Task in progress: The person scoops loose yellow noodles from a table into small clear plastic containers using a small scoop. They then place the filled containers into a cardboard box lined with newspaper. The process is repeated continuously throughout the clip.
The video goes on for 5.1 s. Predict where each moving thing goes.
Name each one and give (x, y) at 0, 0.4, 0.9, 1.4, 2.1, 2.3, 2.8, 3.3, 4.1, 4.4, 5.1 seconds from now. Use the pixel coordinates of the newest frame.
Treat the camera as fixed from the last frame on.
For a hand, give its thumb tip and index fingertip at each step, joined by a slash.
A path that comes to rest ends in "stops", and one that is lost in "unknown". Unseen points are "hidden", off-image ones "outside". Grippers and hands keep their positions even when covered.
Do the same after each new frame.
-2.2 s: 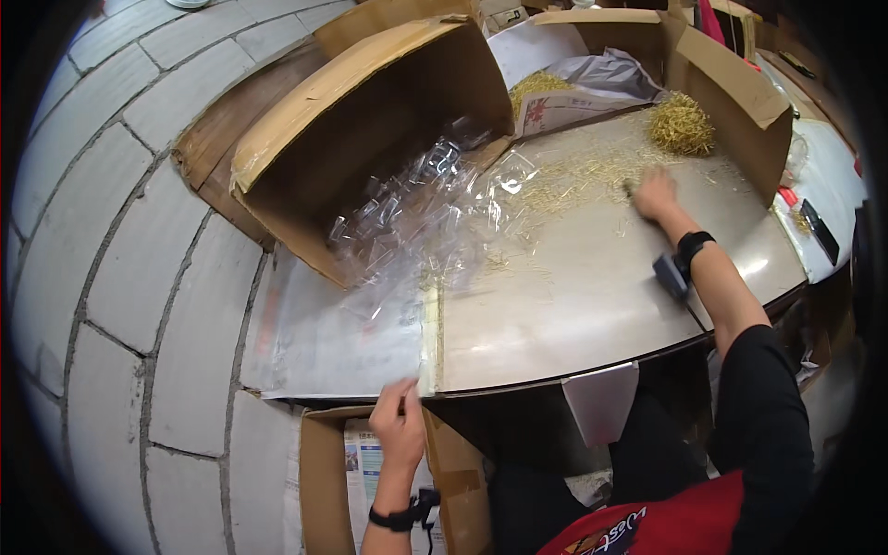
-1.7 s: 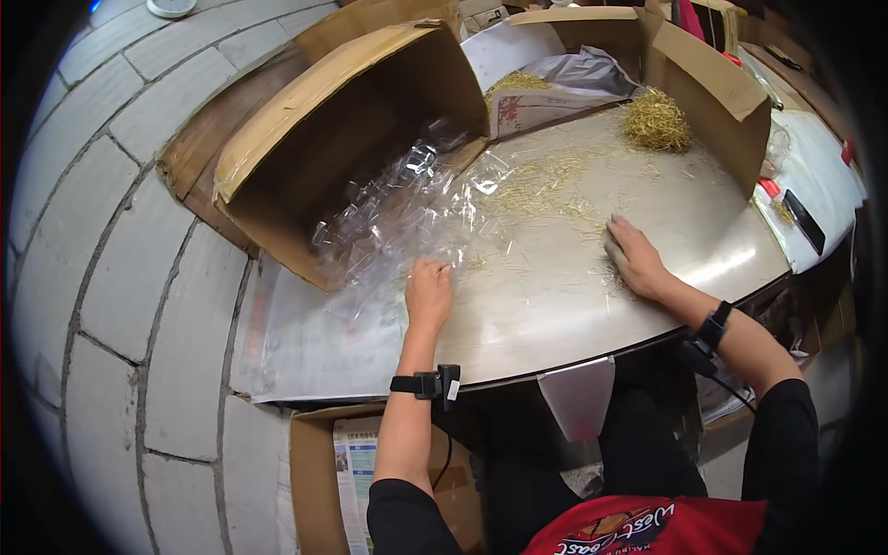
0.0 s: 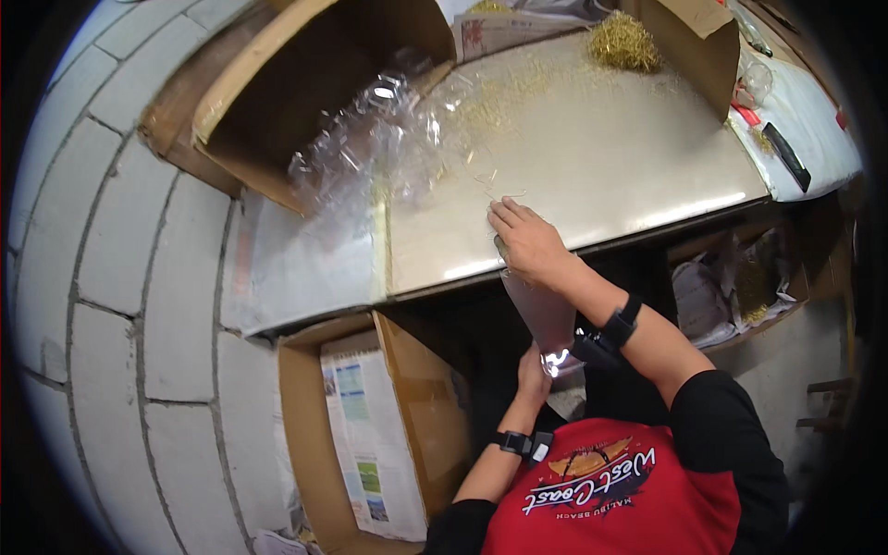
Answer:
small clear plastic container: (559, 362) (569, 358) (557, 373) (541, 371) (557, 358) (563, 359) (561, 364) (550, 379) (536, 367) (532, 361) (530, 362)
bunch of yellow noodles: hidden (556, 348) (553, 378) (541, 375) (556, 357) (563, 358) (561, 364) (550, 382) (535, 368) (532, 361) (534, 369)
left hand: (534, 338)/(553, 333) (542, 336)/(565, 334) (535, 351)/(553, 352) (538, 365)/(533, 354) (531, 338)/(549, 335) (538, 336)/(554, 331) (536, 341)/(559, 343) (540, 362)/(552, 354) (516, 344)/(528, 338) stops
right hand: (502, 239)/(495, 213) (573, 311)/(556, 294) (569, 379)/(551, 365) (506, 155)/(503, 133) (510, 234)/(499, 206) (527, 277)/(516, 249) (602, 354)/(593, 338) (557, 379)/(550, 341) (537, 371)/(527, 335) (538, 379)/(526, 335) (532, 379)/(516, 343)

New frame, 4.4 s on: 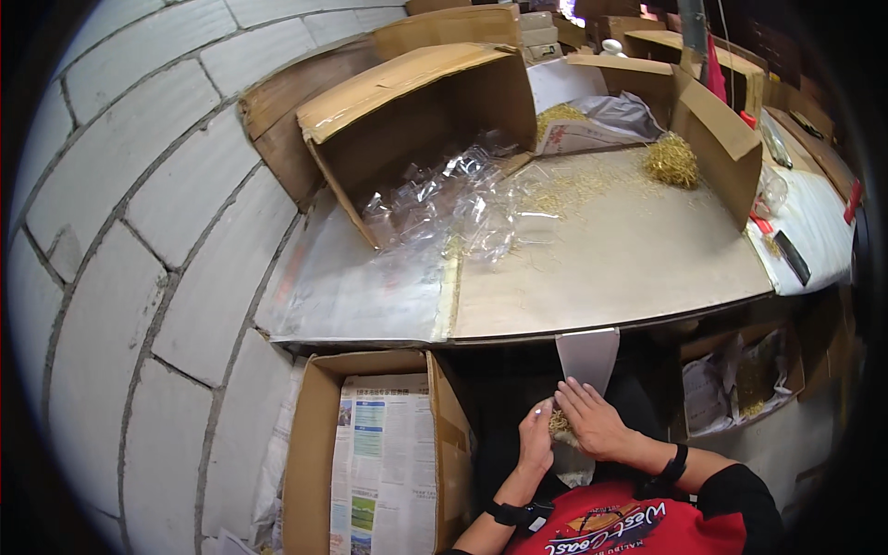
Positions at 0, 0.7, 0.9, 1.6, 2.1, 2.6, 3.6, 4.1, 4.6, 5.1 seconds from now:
left hand: (546, 404)/(555, 399) (546, 408)/(552, 402) (548, 407)/(554, 403) (560, 413)/(560, 407) (556, 414)/(554, 406) (544, 406)/(551, 402) (542, 401)/(566, 395) (552, 416)/(555, 402) (558, 433)/(556, 399) (540, 404)/(556, 397)
right hand: (563, 436)/(561, 395) (562, 433)/(554, 398) (583, 406)/(583, 390) (581, 410)/(585, 405) (582, 419)/(575, 396) (562, 437)/(561, 402) (626, 393)/(624, 368) (593, 419)/(587, 395) (577, 436)/(567, 412) (572, 440)/(560, 407)

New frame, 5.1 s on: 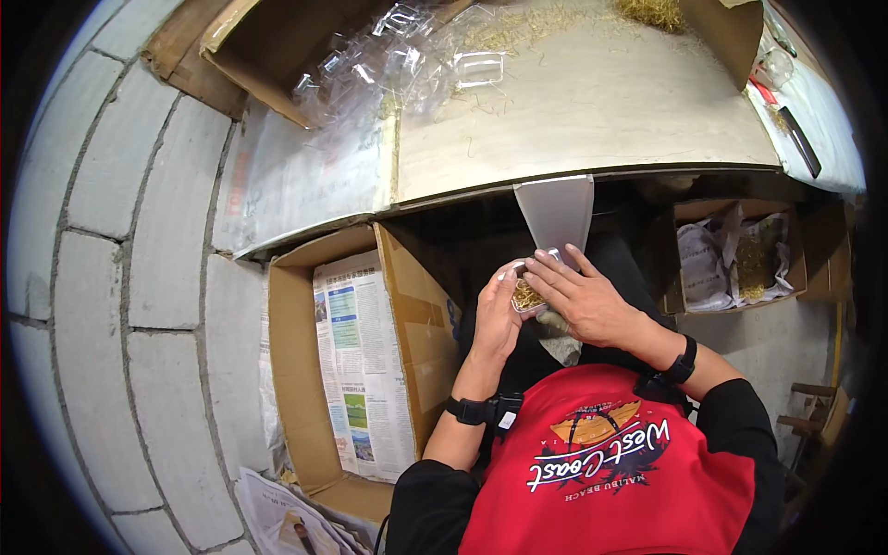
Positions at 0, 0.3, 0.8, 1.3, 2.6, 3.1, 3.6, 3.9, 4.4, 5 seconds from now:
small clear plastic container: (531, 289) (533, 281) (513, 251) (423, 264) hidden hidden hidden hidden hidden hidden
small clear plastic container: hidden hidden hidden hidden hidden hidden (471, 22) (500, 182) (544, 304) (567, 295)
bunch of yellow noodles: (527, 293) (525, 289) (501, 258) (423, 265) hidden hidden hidden hidden hidden hidden
bunch of yellow noodles: hidden hidden hidden hidden hidden (543, 58) (589, 104) (517, 106) (527, 122) (567, 276)
left hand: (507, 271)/(527, 261) (509, 264)/(526, 255) (478, 225)/(503, 224) (382, 250)/(410, 247) (361, 268)/(356, 264) (466, 72)/(467, 53) (473, 52)/(468, 49) (485, 172)/(481, 162) (515, 289)/(526, 288) (542, 274)/(563, 276)
right hand: (550, 313)/(530, 274) (548, 320)/(532, 278) (521, 296)/(511, 246) (478, 288)/(445, 249) (574, 196)/(551, 168) (538, 52)/(554, 36) (586, 83)/(588, 65) (520, 115)/(511, 96) (527, 115)/(528, 90) (564, 229)/(548, 205)

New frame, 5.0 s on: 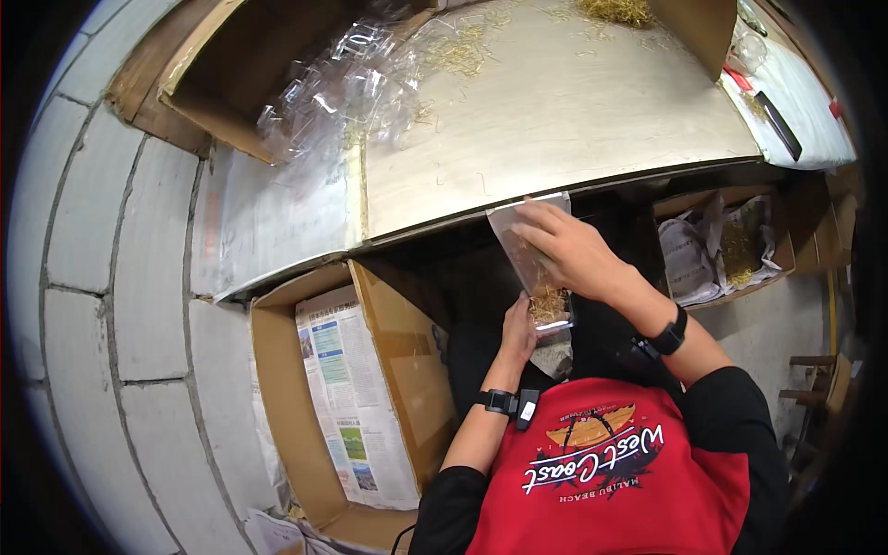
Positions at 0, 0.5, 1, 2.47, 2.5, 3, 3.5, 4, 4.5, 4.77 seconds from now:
small clear plastic container: (551, 309) (542, 322) (518, 315) (547, 307) (547, 308) (546, 312) (520, 327) (516, 305) (515, 297) (524, 296)
bunch of yellow noodles: (548, 298) (536, 325) (521, 320) (547, 306) (547, 306) (546, 314) (517, 330) (511, 309) (509, 305) (521, 296)
left hand: (524, 291)/(545, 290) (527, 298)/(540, 296) (514, 302)/(517, 297) (523, 285)/(540, 281) (523, 285)/(541, 282) (521, 292)/(544, 296) (499, 300)/(515, 294) (488, 288)/(505, 277) (488, 274)/(503, 265) (495, 280)/(510, 271)
right hand: (541, 250)/(522, 228) (552, 322)/(536, 310) (465, 90)/(463, 76) (533, 243)/(525, 202) (539, 252)/(528, 212) (579, 300)/(565, 280) (541, 332)/(520, 312) (540, 328)/(525, 297) (527, 329)/(511, 287) (520, 311)/(511, 263)

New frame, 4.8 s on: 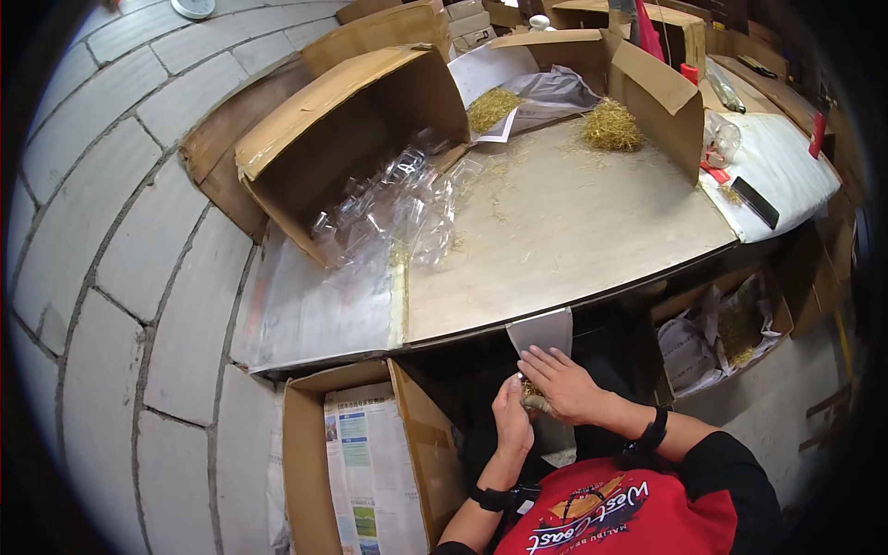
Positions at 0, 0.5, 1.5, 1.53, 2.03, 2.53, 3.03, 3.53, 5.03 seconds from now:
small clear plastic container: (534, 393) (524, 392) (523, 398) (523, 398) (498, 359) (499, 277) (519, 328) (525, 376) (539, 399)
bunch of yellow noodles: (531, 393) (522, 395) (523, 398) (523, 398) (498, 359) (499, 277) (519, 329) (525, 377) (538, 399)
left hand: (510, 380)/(523, 374) (494, 382)/(515, 374) (517, 392)/(510, 381) (517, 391)/(510, 381) (498, 353)/(486, 342) (493, 274)/(484, 264) (511, 319)/(508, 311) (519, 383)/(513, 363) (514, 388)/(528, 381)
right hand: (530, 404)/(523, 365) (545, 381)/(523, 349) (548, 405)/(545, 394) (545, 409)/(542, 398) (548, 329)/(546, 338) (533, 272)/(533, 256) (540, 313)/(538, 309) (562, 395)/(555, 375) (568, 388)/(566, 381)

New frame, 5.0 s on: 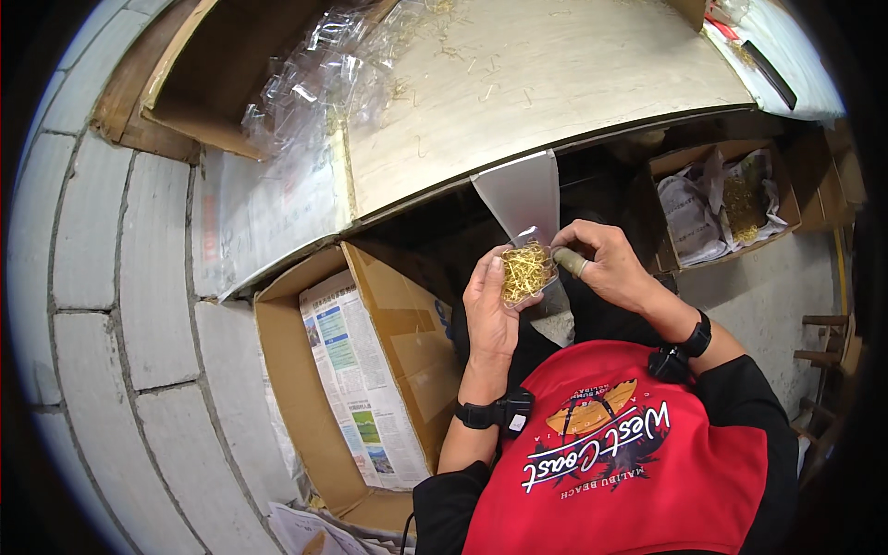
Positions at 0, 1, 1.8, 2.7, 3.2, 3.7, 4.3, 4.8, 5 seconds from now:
small clear plastic container: (526, 272) (527, 276) (519, 275) (504, 282) (520, 270) (509, 271) (513, 272) (523, 284) (522, 280)
left hand: (492, 259)/(510, 248) (493, 258)/(515, 253) (481, 259)/(509, 248) (443, 280)/(488, 240) (459, 269)/(512, 238) (450, 265)/(496, 250) (484, 260)/(495, 251) (487, 260)/(514, 252) (486, 261)/(512, 251)
right hand: (561, 257)/(557, 247) (560, 257)/(552, 233) (535, 309)/(510, 270) (479, 289)/(450, 249) (482, 247)/(468, 198) (545, 177)/(522, 154) (552, 248)/(537, 229) (543, 267)/(513, 257) (550, 262)/(518, 254)

